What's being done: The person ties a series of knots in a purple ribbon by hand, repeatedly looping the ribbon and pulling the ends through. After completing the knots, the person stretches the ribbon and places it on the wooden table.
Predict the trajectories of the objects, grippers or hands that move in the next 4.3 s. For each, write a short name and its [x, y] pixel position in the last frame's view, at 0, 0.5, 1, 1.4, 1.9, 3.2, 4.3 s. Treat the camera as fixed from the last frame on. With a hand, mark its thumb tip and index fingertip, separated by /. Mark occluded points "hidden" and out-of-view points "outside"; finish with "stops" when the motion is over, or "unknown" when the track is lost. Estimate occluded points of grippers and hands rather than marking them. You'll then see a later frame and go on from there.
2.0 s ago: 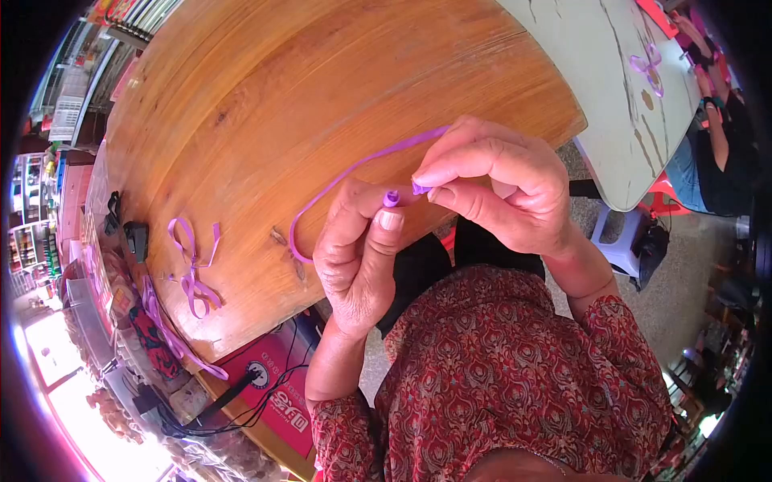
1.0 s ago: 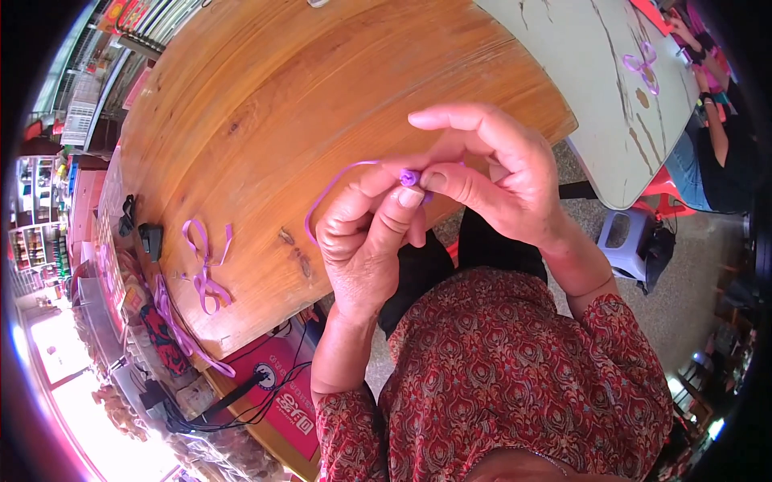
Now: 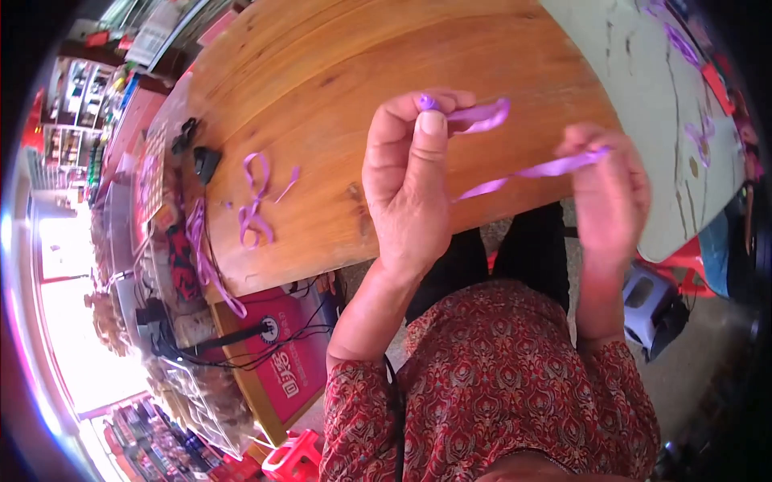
purple ribbon with clasp: [482, 189] [484, 185] [460, 120] [459, 119] [454, 121] [439, 134] [427, 131]
left hand: [429, 112]/[448, 104] [387, 124]/[404, 117] [483, 186]/[495, 175] [494, 190]/[502, 181] [500, 196]/[502, 186] [499, 198]/[500, 196] [498, 200]/[498, 190]
right hand: [608, 157]/[594, 139] [621, 141]/[609, 109] [525, 184]/[528, 130] [518, 192]/[518, 163] [512, 201]/[517, 169] [508, 211]/[514, 183] [507, 209]/[502, 177]

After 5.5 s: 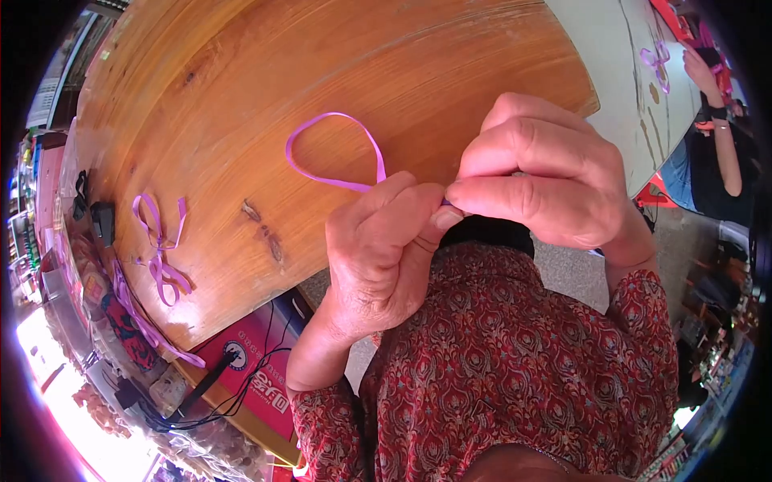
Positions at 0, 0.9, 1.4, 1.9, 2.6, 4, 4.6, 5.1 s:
purple ribbon with clasp: [314, 120] [316, 112] [305, 107] [296, 111] [292, 122] [281, 132] [417, 147] [522, 53]
left hand: [453, 205]/[449, 200] [456, 179]/[454, 171] [441, 173]/[439, 159] [439, 180]/[428, 160] [450, 208]/[437, 179] [450, 185]/[442, 164] [400, 147]/[382, 90] [318, 133]/[322, 108]
right hand: [484, 220]/[468, 188] [470, 173]/[455, 131] [459, 180]/[451, 141] [452, 185]/[445, 144] [465, 206]/[463, 166] [464, 196]/[447, 133] [489, 137]/[484, 112] [630, 26]/[620, 14]

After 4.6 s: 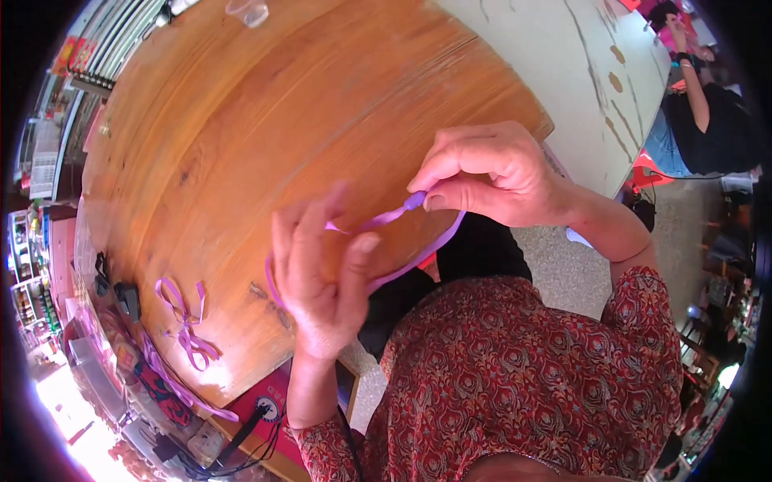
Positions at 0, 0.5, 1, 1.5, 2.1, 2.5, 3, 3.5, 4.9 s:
purple ribbon with clasp: [381, 221] [467, 95] [568, 30] stops
purple ribbon: [187, 324] [187, 324] [187, 324] [187, 324] [183, 299] [189, 282] [304, 189] [285, 179] [254, 173]
left hand: [361, 230]/[334, 188] [297, 225]/[296, 203] [317, 216]/[316, 200] [174, 330]/[170, 331] [191, 307]/[180, 304] [202, 291]/[192, 288] [250, 231]/[237, 224] [200, 205]/[178, 199] [207, 148]/[224, 144]
right hand: [433, 205]/[421, 187] [567, 29]/[555, 18] [601, 18]/[603, 7] [513, 76]/[502, 67] [466, 154]/[451, 152] [424, 202]/[401, 192] [314, 191]/[285, 162] [274, 143]/[262, 151] [384, 4]/[362, 29]

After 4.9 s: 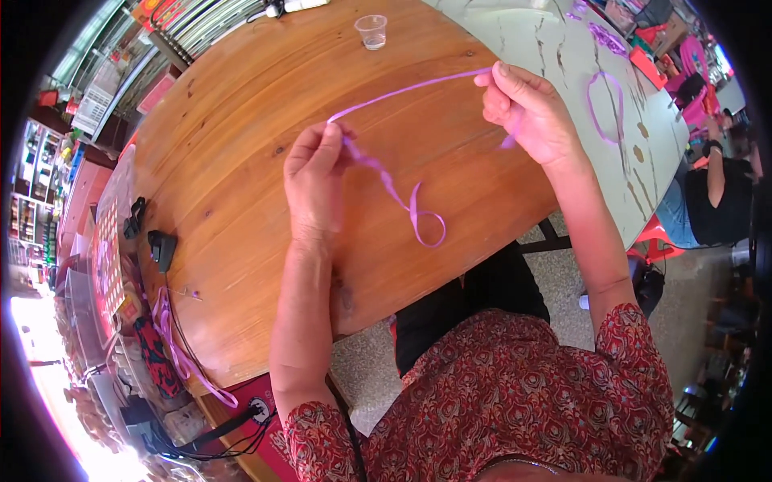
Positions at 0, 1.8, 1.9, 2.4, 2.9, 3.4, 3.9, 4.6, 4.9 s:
purple ribbon: [368, 160] [325, 130] [325, 130] [327, 131] [329, 132] [331, 131] [337, 132] stops
left hand: [333, 126]/[348, 129] [429, 168]/[430, 158] [429, 169]/[431, 160] [416, 156]/[413, 147] [402, 151]/[398, 143] [417, 158]/[414, 148] [405, 157]/[408, 147] [405, 156]/[406, 154] [397, 144]/[398, 149]
right hand: [501, 68]/[481, 80] [468, 165]/[461, 148] [468, 166]/[461, 151] [448, 173]/[430, 158] [452, 146]/[420, 136] [430, 158]/[412, 139] [425, 163]/[414, 149] [431, 161]/[415, 140] [424, 156]/[424, 133]

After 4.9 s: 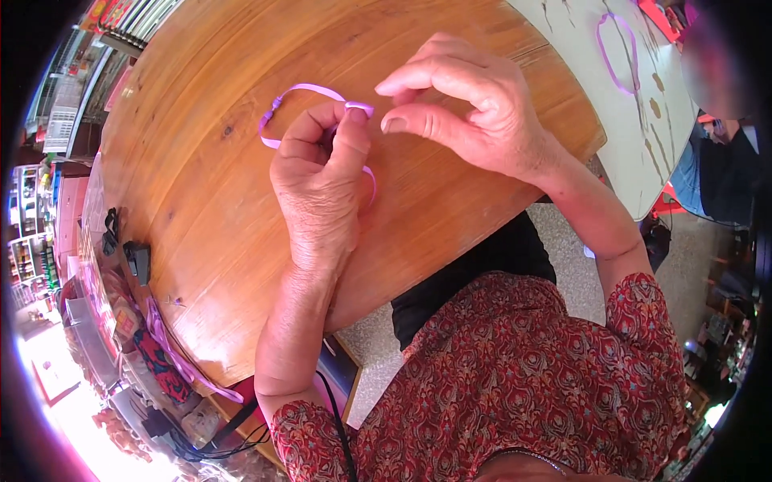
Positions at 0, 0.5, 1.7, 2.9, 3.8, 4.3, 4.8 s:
purple ribbon: [276, 104] [276, 107] [293, 100] [293, 99] [294, 100] [408, 100] [424, 92]
left hand: [356, 107]/[359, 111] [351, 111]/[357, 108] [362, 125]/[365, 108] [365, 128]/[372, 122] [355, 127]/[364, 128] [261, 15]/[345, 7] [96, 168]/[115, 151]
right hand: [393, 119]/[390, 89] [383, 106]/[381, 108] [394, 111]/[392, 106] [391, 142]/[368, 91] [446, 128]/[432, 82] [363, 146]/[335, 88] [446, 110]/[431, 105]

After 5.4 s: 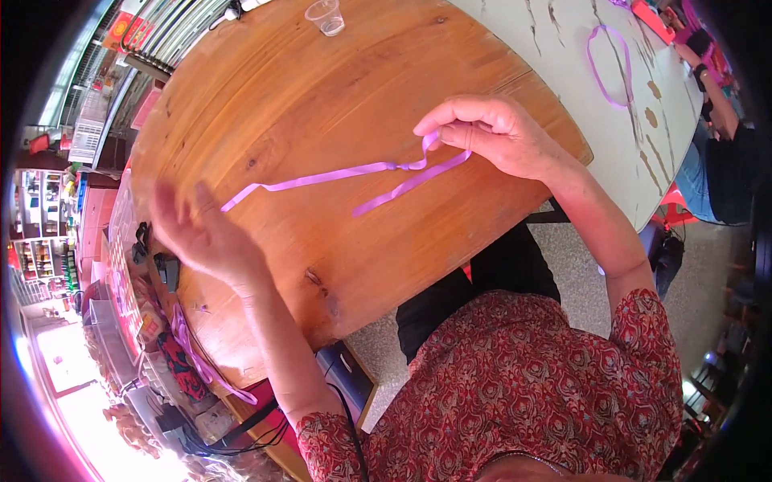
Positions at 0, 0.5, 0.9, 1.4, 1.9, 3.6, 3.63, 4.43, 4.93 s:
purple ribbon: [396, 166] [377, 144] [280, 195] [281, 195] [279, 195] [300, 196] [300, 196] [305, 196] [307, 197]
left hand: [201, 186]/[171, 181] [357, 146]/[360, 147] [384, 142]/[386, 114] [434, 152]/[433, 152] [428, 148]/[428, 150] [442, 157]/[437, 138] [440, 156]/[436, 139] [426, 153]/[431, 142] [432, 157]/[431, 150]
right hand: [442, 134]/[424, 133] [475, 118]/[460, 110] [447, 139]/[435, 131] [480, 121]/[472, 106] [463, 155]/[447, 127] [456, 150]/[440, 133] [455, 151]/[440, 134] [458, 155]/[435, 141] [448, 144]/[427, 117]

